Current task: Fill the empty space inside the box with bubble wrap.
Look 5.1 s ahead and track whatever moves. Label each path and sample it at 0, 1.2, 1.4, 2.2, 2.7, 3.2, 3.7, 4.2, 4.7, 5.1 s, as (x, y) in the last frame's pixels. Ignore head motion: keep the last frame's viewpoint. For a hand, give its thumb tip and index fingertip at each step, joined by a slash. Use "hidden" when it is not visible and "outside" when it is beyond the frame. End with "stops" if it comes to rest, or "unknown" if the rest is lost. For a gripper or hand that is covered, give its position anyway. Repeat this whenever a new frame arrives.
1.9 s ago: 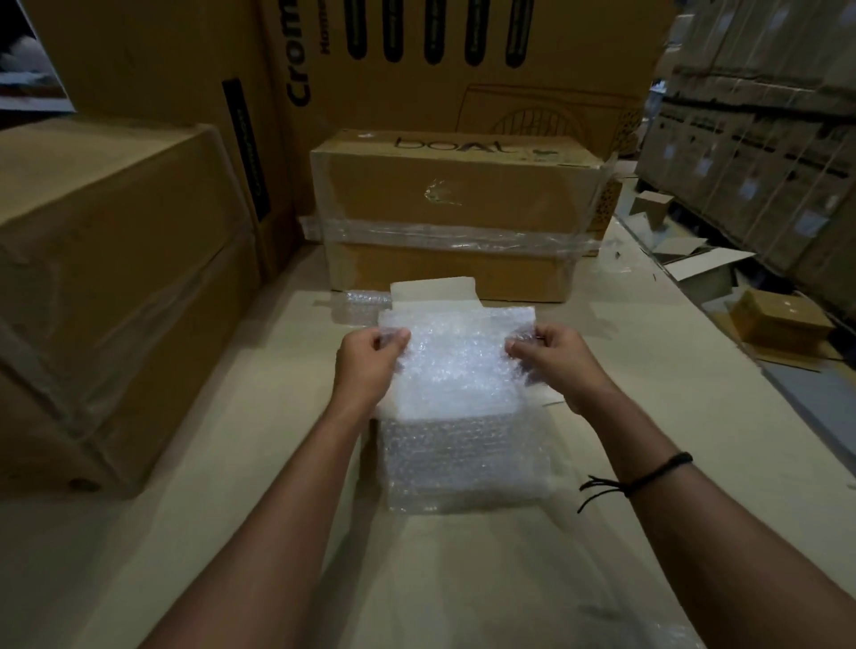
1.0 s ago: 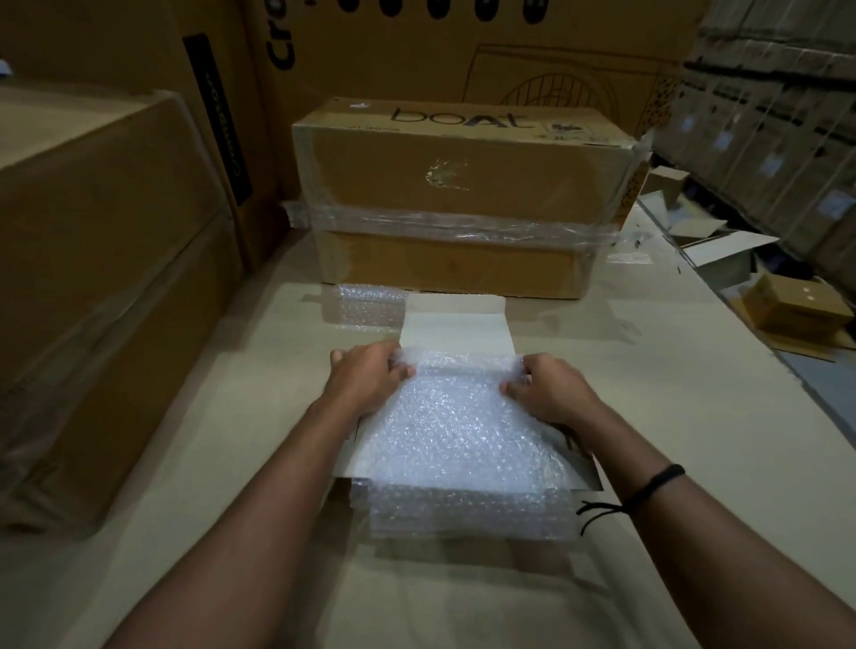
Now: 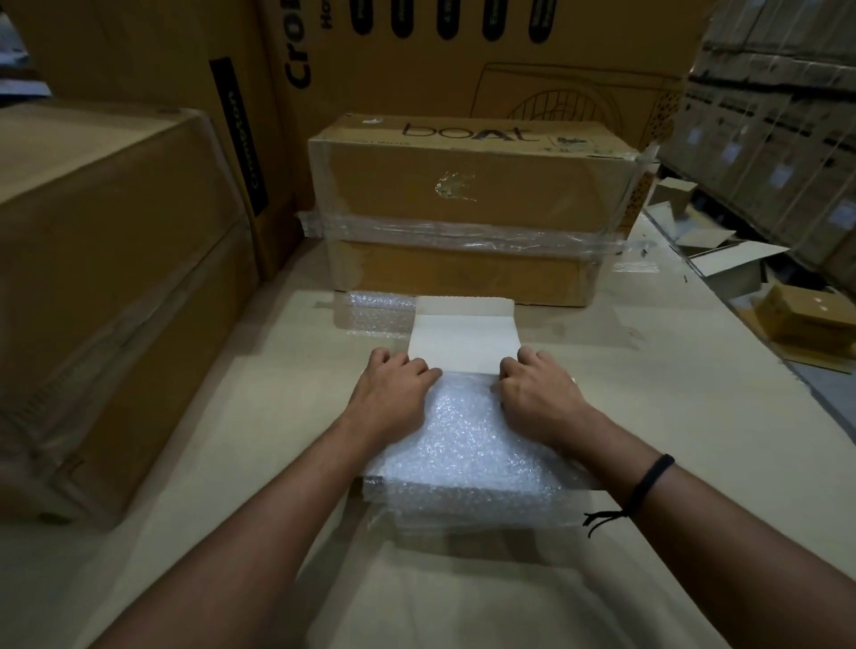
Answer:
large clear bubble wrap sheet: (464, 444) (464, 446) (465, 444) (468, 442) (471, 445) (467, 427) stops
left hand: (424, 385)/(443, 363) (427, 380)/(432, 376) (420, 376)/(423, 368) (413, 448)/(411, 430) (434, 456)/(425, 439) (425, 439)/(427, 433) (405, 471)/(423, 470) (456, 459)/(432, 446) (469, 453)/(425, 459) (472, 435)/(432, 442)
right hand: (510, 392)/(514, 399) (483, 391)/(462, 389) (505, 389)/(473, 386) (525, 452)/(525, 440) (521, 469)/(519, 439) (510, 446)/(503, 431) (524, 460)/(499, 451) (554, 457)/(499, 476) (534, 454)/(511, 462) (538, 454)/(506, 463)

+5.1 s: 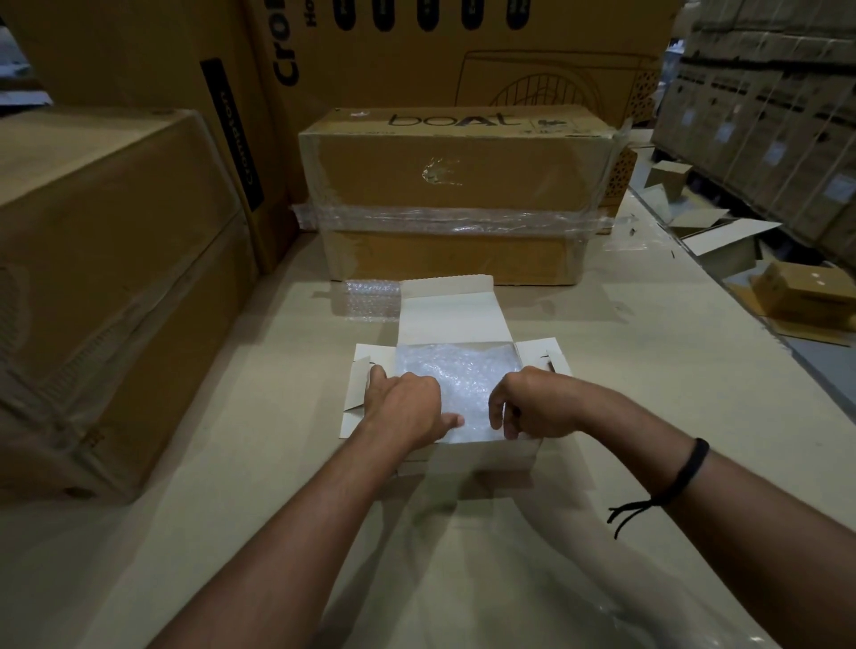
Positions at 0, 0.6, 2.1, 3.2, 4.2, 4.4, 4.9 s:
left hand: (463, 402)/(426, 411) (422, 407)/(425, 415) (430, 417)/(416, 333) (433, 424)/(419, 436) (414, 415)/(420, 392) (436, 417)/(418, 398) (443, 427)/(419, 383)
right hand: (525, 416)/(496, 426) (525, 418)/(492, 432) (470, 394)/(459, 340) (431, 369)/(410, 351) (463, 391)/(460, 368) (506, 427)/(505, 374) (511, 413)/(514, 396)

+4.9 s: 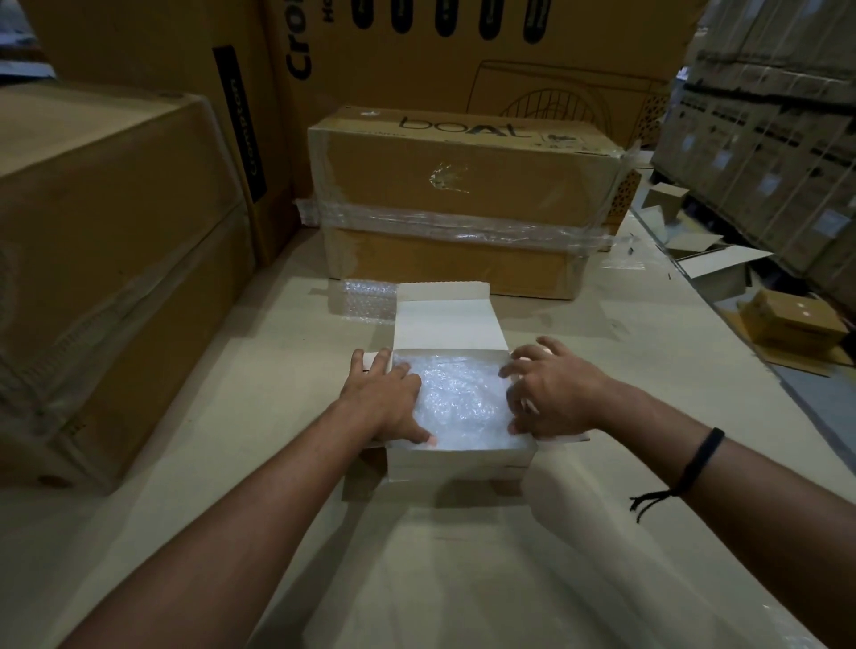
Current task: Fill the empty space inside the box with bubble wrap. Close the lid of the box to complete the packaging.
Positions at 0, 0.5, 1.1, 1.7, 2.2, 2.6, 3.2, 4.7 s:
left hand: (436, 434)/(414, 388) (423, 422)/(410, 394) (421, 430)/(416, 376) (418, 431)/(416, 359) (420, 426)/(416, 353) (422, 430)/(416, 364) (411, 413)/(406, 357) (405, 382)/(405, 355)
right hand: (506, 425)/(509, 408) (512, 429)/(522, 431) (499, 366)/(460, 350) (473, 367)/(440, 364) (519, 369)/(479, 364) (509, 427)/(468, 441) (522, 412)/(498, 419) (466, 380)/(459, 350)

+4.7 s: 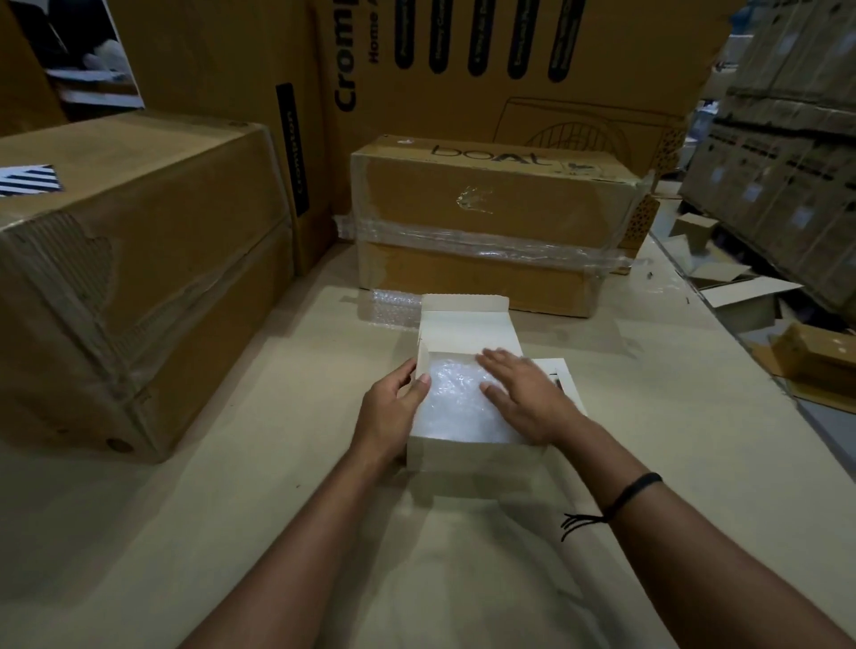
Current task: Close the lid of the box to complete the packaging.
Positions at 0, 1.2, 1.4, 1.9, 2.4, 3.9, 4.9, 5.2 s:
left hand: (426, 375)/(428, 352) (460, 396)/(451, 364) (447, 403)/(441, 370) (445, 409)/(440, 374) (446, 408)/(440, 373) (428, 423)/(418, 402) (439, 410)/(440, 383) (434, 447)/(440, 413)
right hand: (482, 378)/(477, 352) (496, 403)/(496, 375) (497, 428)/(496, 395) (507, 345)/(519, 338) (530, 240)/(527, 251) (514, 437)/(515, 418) (478, 423)/(483, 386) (472, 465)/(481, 423)

